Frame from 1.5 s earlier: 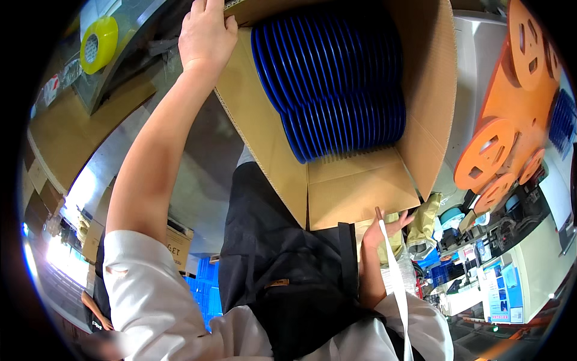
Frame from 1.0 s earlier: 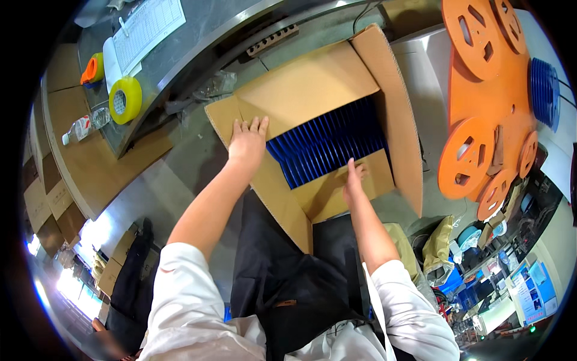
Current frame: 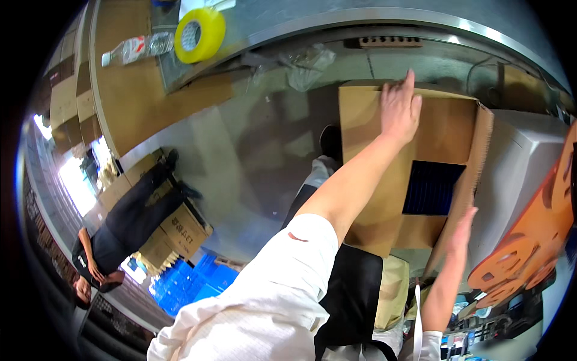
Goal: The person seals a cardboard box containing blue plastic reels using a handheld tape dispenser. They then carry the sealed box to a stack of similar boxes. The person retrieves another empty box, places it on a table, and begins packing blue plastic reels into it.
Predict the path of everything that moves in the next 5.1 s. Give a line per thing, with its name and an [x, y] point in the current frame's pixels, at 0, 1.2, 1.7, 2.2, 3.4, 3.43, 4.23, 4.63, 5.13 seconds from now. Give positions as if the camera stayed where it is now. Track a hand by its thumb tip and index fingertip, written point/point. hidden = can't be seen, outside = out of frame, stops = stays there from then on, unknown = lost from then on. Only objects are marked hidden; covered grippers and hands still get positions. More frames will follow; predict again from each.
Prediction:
cardboard box filled with blue reels: [410, 171] [390, 135] [392, 141] [398, 156] [408, 161] [408, 161] [403, 153] [400, 160] [392, 183]
blue and orange tape dispenser: hidden hidden outside [459, 166] [414, 179] [413, 182] [411, 164] [413, 158] [387, 257]
left hand: [420, 97]/[409, 71] [436, 109]/[443, 99] [440, 107]/[441, 102] [420, 108]/[422, 94] [413, 105]/[408, 110] [414, 92]/[408, 96] [405, 78]/[399, 62] [421, 99]/[435, 80] [408, 186]/[428, 186]
right hand: [475, 205]/[469, 188] [169, 9]/outside unknown

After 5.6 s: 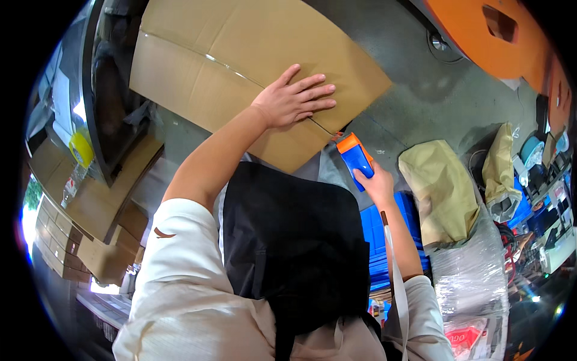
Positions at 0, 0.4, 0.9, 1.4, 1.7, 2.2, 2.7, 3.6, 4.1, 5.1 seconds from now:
cardboard box filled with blue reels: [252, 81] [250, 76] [254, 72] [199, 66] [202, 56] [244, 59] [257, 85] [266, 143] [219, 223] [229, 309]
blue and orange tape dispenser: [355, 160] [337, 143] [373, 167] [156, 14] hidden hidden hidden hidden hidden hidden
left hand: [311, 116]/[334, 102] [313, 140]/[334, 136] [344, 144]/[347, 132] [172, 29]/[152, 17] [175, 27]/[156, 14] [162, 22]/[150, 12] [106, 57]/[140, 71] [149, 153]/[160, 142] [206, 262]/[210, 252] [280, 322]/[277, 315]
right hand: [355, 171]/[368, 165] [332, 145]/[347, 140] [373, 171]/[380, 174] [184, 37]/[179, 4] unknown

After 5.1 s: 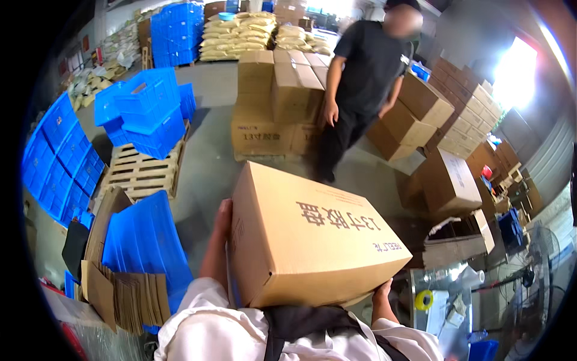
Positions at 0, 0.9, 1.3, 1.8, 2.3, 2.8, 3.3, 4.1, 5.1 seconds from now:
cardboard box filled with blue reels: [311, 239] [207, 147] [214, 116] [227, 120] [237, 107] [250, 88] stops
left hand: [227, 202]/[233, 203] [144, 147]/[152, 146] [170, 104]/[176, 106] [210, 102]/[213, 105] [248, 80]/[249, 88] [239, 78]/[239, 76] [239, 78]/[238, 77] [238, 77]/[234, 77] [250, 59]/[249, 55]
right hand: [391, 275]/[383, 271] [286, 156]/[278, 161] [277, 142]/[272, 144] [256, 154]/[257, 161] [246, 134]/[248, 146] [247, 105]/[259, 115] [247, 106]/[253, 116] [245, 106]/[248, 114] [211, 173]/[208, 181]

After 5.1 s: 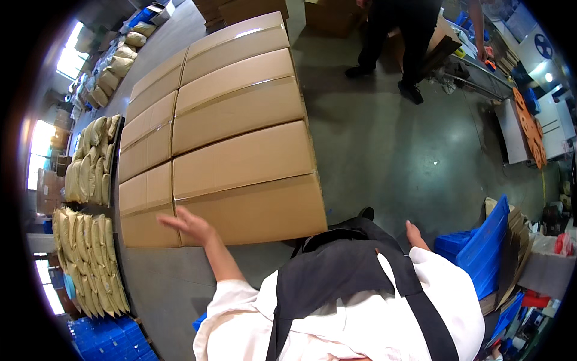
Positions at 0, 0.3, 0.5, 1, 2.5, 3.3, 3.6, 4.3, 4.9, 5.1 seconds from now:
empty open cardboard box: [334, 16] [334, 16] [334, 16] [334, 16] [334, 16] [334, 16] [334, 16] [340, 2] [335, 9] outside
left hand: [182, 208]/[164, 216] [299, 157]/[280, 141] [301, 160]/[284, 142] [296, 106]/[284, 100] [308, 3]/[307, 3] outside outside outside outside/[299, 5] outside
right hand: [403, 220]/[404, 224] [411, 217]/[408, 219] [420, 203]/[418, 203] [405, 168]/[404, 168] outside outside outside outside outside/[375, 3] outside

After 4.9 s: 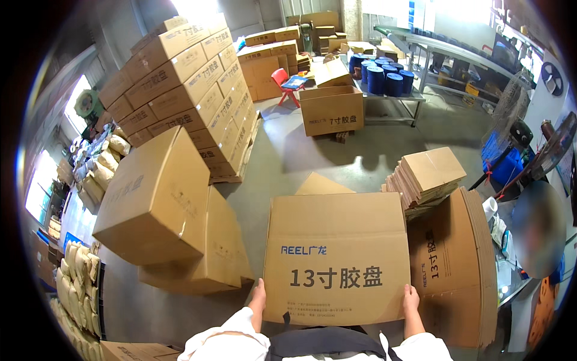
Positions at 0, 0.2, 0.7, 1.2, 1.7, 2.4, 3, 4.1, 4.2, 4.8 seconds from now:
empty open cardboard box: [337, 260] [333, 270] [432, 283] outside outside hidden [513, 336] [511, 325] stops
left hand: [260, 278]/[269, 283] [250, 291]/[262, 293] [261, 308]/[284, 303] outside outside unknown
right hand: [407, 284]/[408, 284] [415, 306]/[414, 304] outside unknown

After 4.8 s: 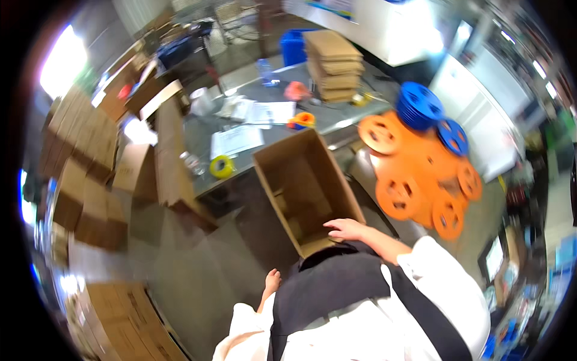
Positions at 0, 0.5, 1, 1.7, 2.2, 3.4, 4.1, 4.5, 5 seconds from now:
stack of blue plastic reels: [419, 106] [419, 106] [417, 106] [418, 116] [419, 121] [334, 199] [352, 188] [353, 188] [360, 188]
left hand: [280, 271]/[277, 268] [296, 264]/[293, 261] [329, 252]/[322, 250] [345, 258]/[341, 262] [346, 244]/[340, 243] [309, 212]/[287, 208] [330, 203]/[314, 190] [345, 202]/[330, 186] [338, 254]/[332, 230]
right hand: [331, 235]/[326, 224] [390, 212]/[390, 211] [405, 109]/[412, 105] [396, 124]/[399, 119] [404, 131]/[404, 130] [375, 206]/[361, 214] [391, 196]/[380, 204] [391, 193]/[384, 202] [396, 185]/[383, 188]

